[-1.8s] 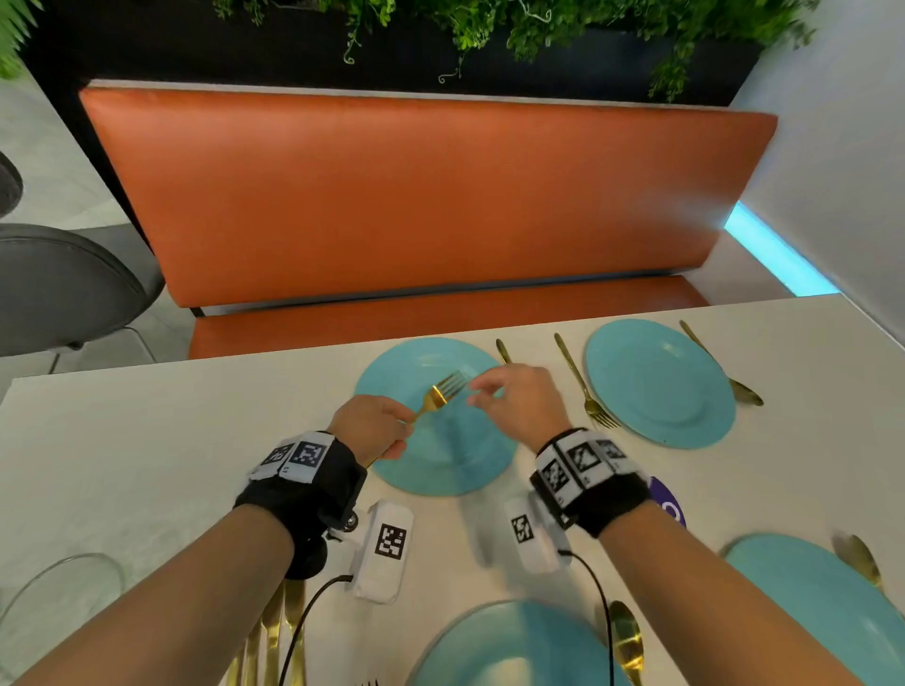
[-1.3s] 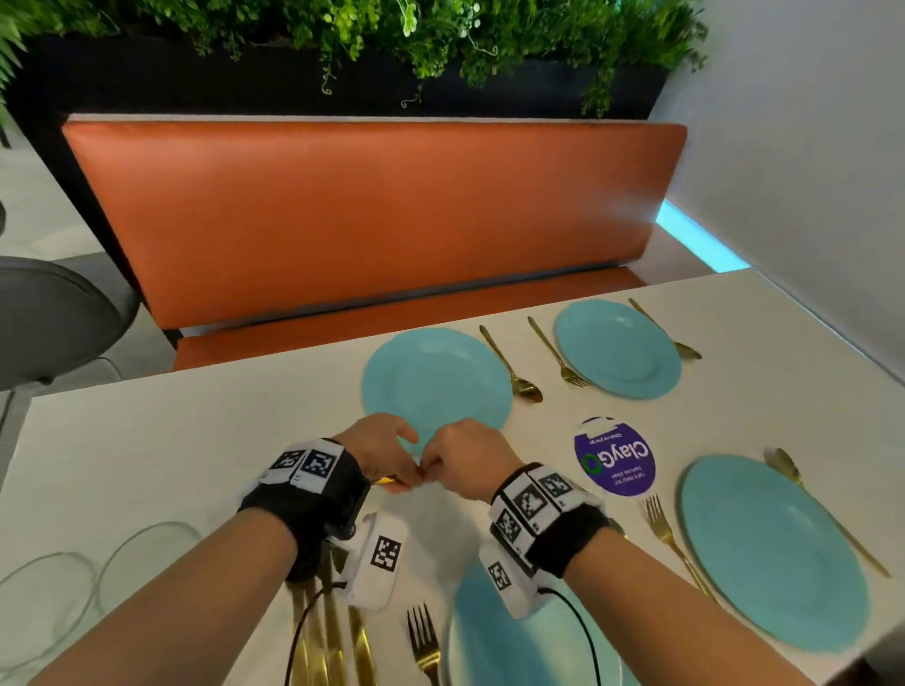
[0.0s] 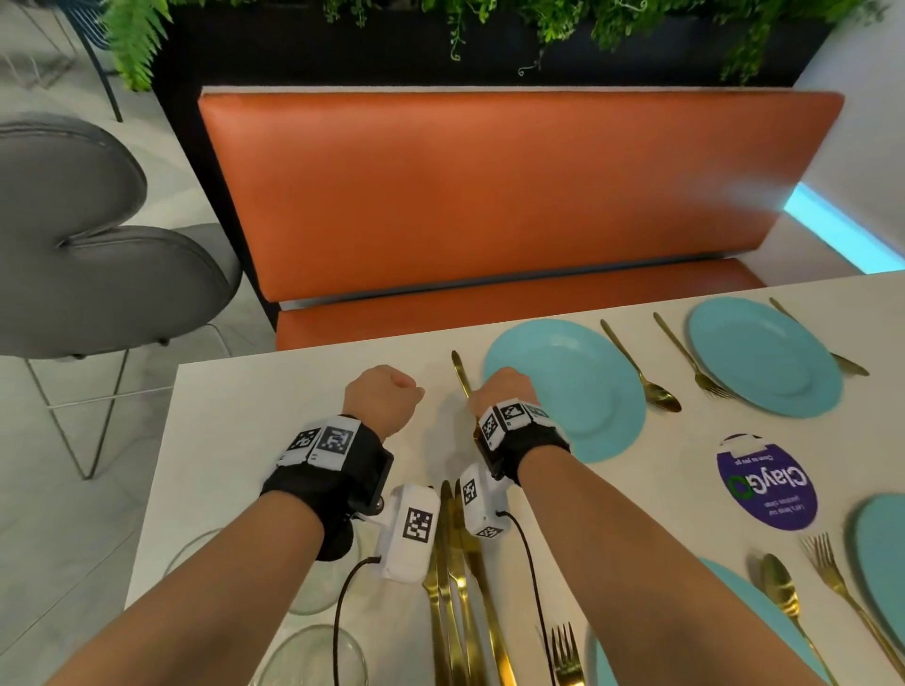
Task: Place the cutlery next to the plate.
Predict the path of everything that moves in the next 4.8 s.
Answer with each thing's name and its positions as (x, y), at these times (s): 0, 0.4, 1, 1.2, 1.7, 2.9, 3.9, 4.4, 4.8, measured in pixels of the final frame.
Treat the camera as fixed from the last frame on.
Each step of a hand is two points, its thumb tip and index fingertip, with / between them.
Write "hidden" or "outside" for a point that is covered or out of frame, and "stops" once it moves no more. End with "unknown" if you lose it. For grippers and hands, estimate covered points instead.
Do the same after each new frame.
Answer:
gold knife: hidden hidden hidden hidden (481, 577) hidden (561, 685) outside outside
gold knife: hidden hidden hidden hidden (428, 547) (442, 561) (529, 662) outside (457, 653)
left hand: (418, 383)/(411, 385) (421, 385)/(416, 388) (436, 403)/(428, 405) (467, 451)/(446, 452) (491, 613)/(430, 590) (460, 630)/(446, 605) outside outside outside
right hand: (480, 394)/(485, 400) (480, 387)/(489, 388) (480, 385)/(504, 388) (508, 415)/(537, 420) (563, 587)/(603, 609) outside outside outside outside

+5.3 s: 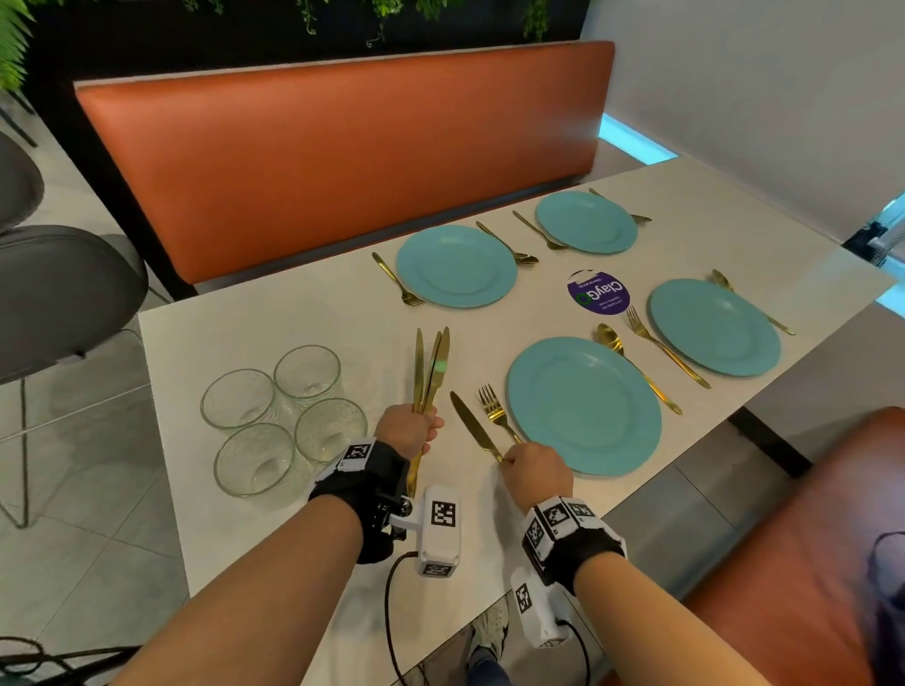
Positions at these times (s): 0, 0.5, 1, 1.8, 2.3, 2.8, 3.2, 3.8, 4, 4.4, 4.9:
gold knife: (486, 440) (491, 433) (492, 433) (520, 461) stops
gold knife: (437, 375) (425, 373) (431, 376) (497, 362) (578, 351) (631, 351) (617, 365) (620, 366) (621, 365) (620, 361) (643, 373)
gold knife: (430, 375) (418, 378) (424, 380) (491, 360) (517, 336) (534, 287) (538, 289) (539, 292) (539, 292) (539, 299) (577, 302)
gold knife: (417, 393) (404, 395) (411, 394) (468, 370) (504, 333) (524, 287) (528, 288) (528, 290) (530, 290) (531, 293) (558, 291)
left hand: (433, 410)/(439, 408) (419, 414)/(431, 416) (425, 416)/(438, 415) (484, 395)/(497, 389) (521, 356)/(528, 352) (530, 303)/(542, 300) (535, 302)/(548, 301) (540, 301)/(541, 305) (540, 301)/(542, 305) (539, 310)/(540, 309) (555, 311)/(567, 313)
right hand: (511, 455)/(508, 463) (517, 451)/(513, 458) (520, 452)/(515, 459) (490, 379)/(488, 388) (591, 340)/(591, 347) (670, 353)/(669, 356) (672, 357)/(664, 363) (674, 357)/(666, 364) (674, 357)/(667, 366) (671, 339)/(664, 345) (576, 307)/(559, 301)

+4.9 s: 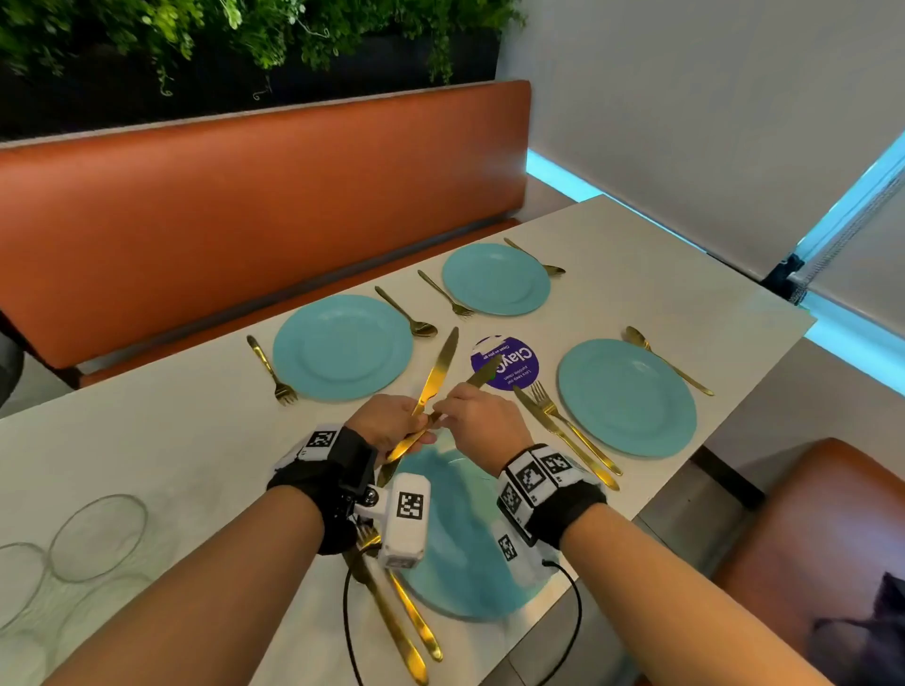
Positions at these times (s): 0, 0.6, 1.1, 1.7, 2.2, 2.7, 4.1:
gold knife: (450, 405) (375, 455) (442, 293) (431, 302) (425, 293) (421, 288) (434, 305)
gold knife: (427, 393) (380, 412) (308, 327) (293, 321) (292, 328) (288, 335) (263, 429)
left hand: (426, 416)/(437, 420) (385, 441)/(389, 442) (314, 337)/(313, 330) (301, 326)/(300, 323) (297, 331)/(298, 329) (292, 339)/(292, 336) (232, 398)/(215, 384)
right hand: (445, 414)/(430, 403) (403, 440)/(395, 437) (453, 298)/(462, 303) (436, 306)/(441, 307) (430, 300)/(441, 297) (426, 297)/(438, 292) (298, 426)/(300, 428)

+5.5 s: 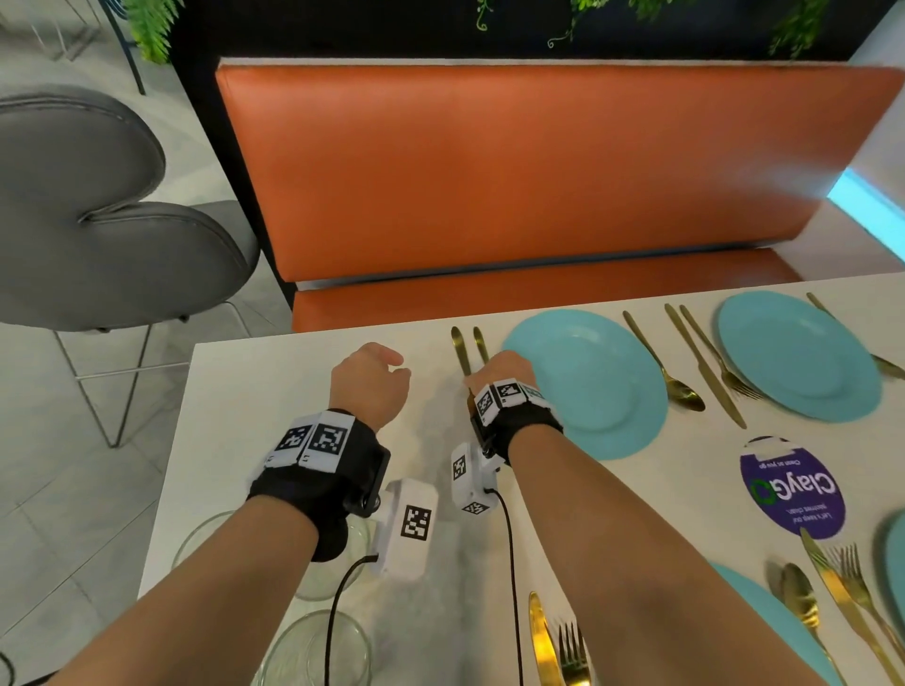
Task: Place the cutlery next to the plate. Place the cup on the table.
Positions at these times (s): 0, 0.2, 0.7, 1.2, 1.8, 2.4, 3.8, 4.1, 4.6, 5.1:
gold knife: (467, 369) (471, 368) (472, 369) (480, 396) stops
clear drinking glass: hidden hidden hidden hidden outside outside outside (517, 681) (786, 457) (810, 388)
clear drinking glass: (317, 652) (317, 652) (317, 652) (317, 652) (317, 652) (317, 652) (459, 679) outside outside outside
left hand: (399, 360)/(394, 354) (401, 363)/(396, 356) (402, 365)/(397, 356) (455, 387)/(447, 377) (528, 683)/(525, 638) outside/(107, 631) outside/(317, 652) outside/(488, 604) (816, 522)/(712, 432) (820, 437)/(756, 380)
right hand: (472, 375)/(478, 383) (477, 374)/(487, 381) (476, 374)/(491, 384) (501, 377)/(526, 390) (567, 673)/(585, 672) outside/(427, 635) outside/(488, 642) outside/(712, 658) outside outside

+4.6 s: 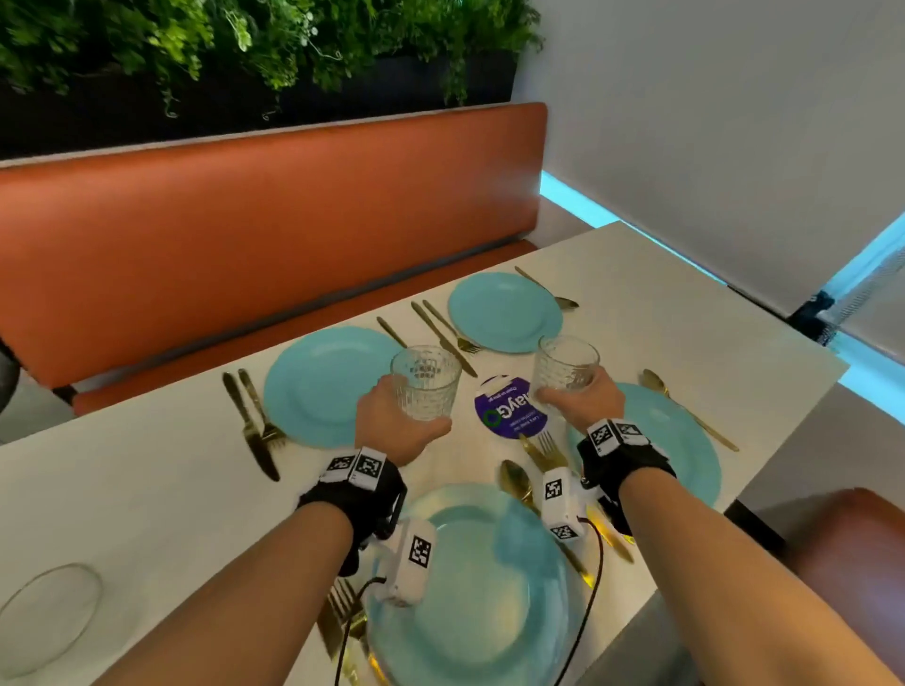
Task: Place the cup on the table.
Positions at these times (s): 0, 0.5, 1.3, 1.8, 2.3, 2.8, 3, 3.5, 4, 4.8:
clear drinking glass: (426, 382) (474, 332) (496, 343) (509, 350) (534, 366) stops
clear drinking glass: (564, 369) (612, 339) stops
left hand: (454, 418)/(406, 384) (494, 363)/(455, 338) (515, 372)/(480, 347) (527, 378)/(493, 349) (547, 398)/(514, 364) (548, 405)/(512, 367) (530, 407)/(491, 365) (442, 486)/(427, 460) (190, 644)/(185, 648) (35, 680)/outside
right hand: (537, 393)/(574, 376) (584, 349)/(628, 352) (590, 344)/(629, 344) (603, 351)/(642, 346) (615, 365)/(644, 352) (611, 369)/(637, 355) (616, 379)/(637, 366) (550, 465)/(545, 464) (299, 598)/(284, 606) (52, 676)/(127, 562)

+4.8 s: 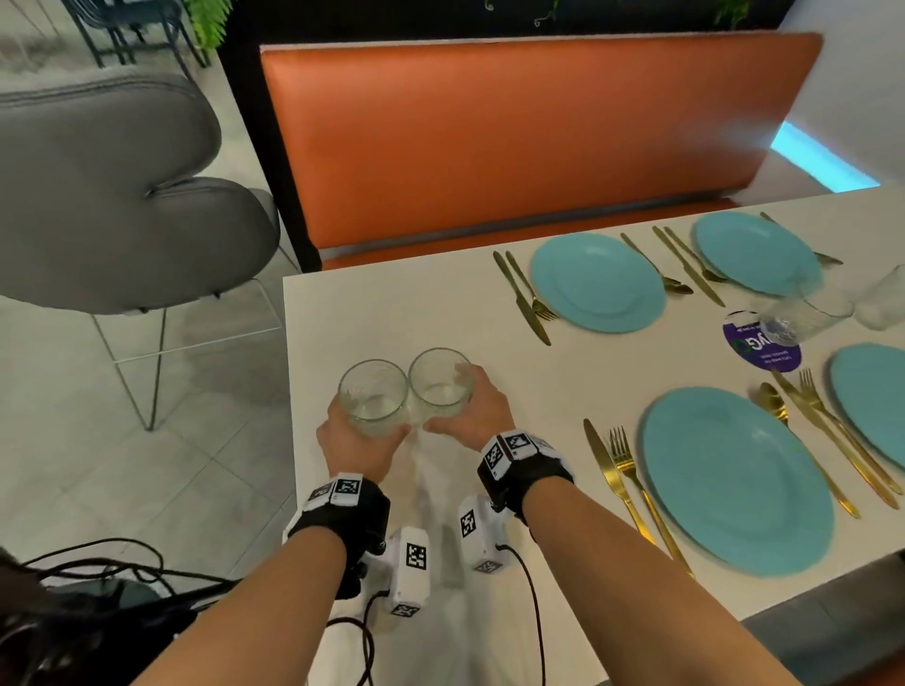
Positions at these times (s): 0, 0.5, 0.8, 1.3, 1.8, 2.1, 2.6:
clear drinking glass: (375, 397) (412, 374) (532, 322) (646, 310) (648, 314) (650, 315) (659, 337)
clear drinking glass: (441, 385) (504, 379) (649, 342) (751, 329) stops
left hand: (409, 424)/(349, 398) (440, 403)/(391, 377) (551, 359)/(498, 324) (659, 350)/(608, 320) (661, 355)/(608, 321) (660, 353)/(608, 319) (659, 375)/(618, 338)
right hand: (425, 424)/(457, 368) (483, 412)/(515, 374) (619, 369)/(652, 346) (718, 351)/(756, 343) (713, 348)/(752, 343) (716, 344)/(763, 341) (745, 374)/(805, 351)

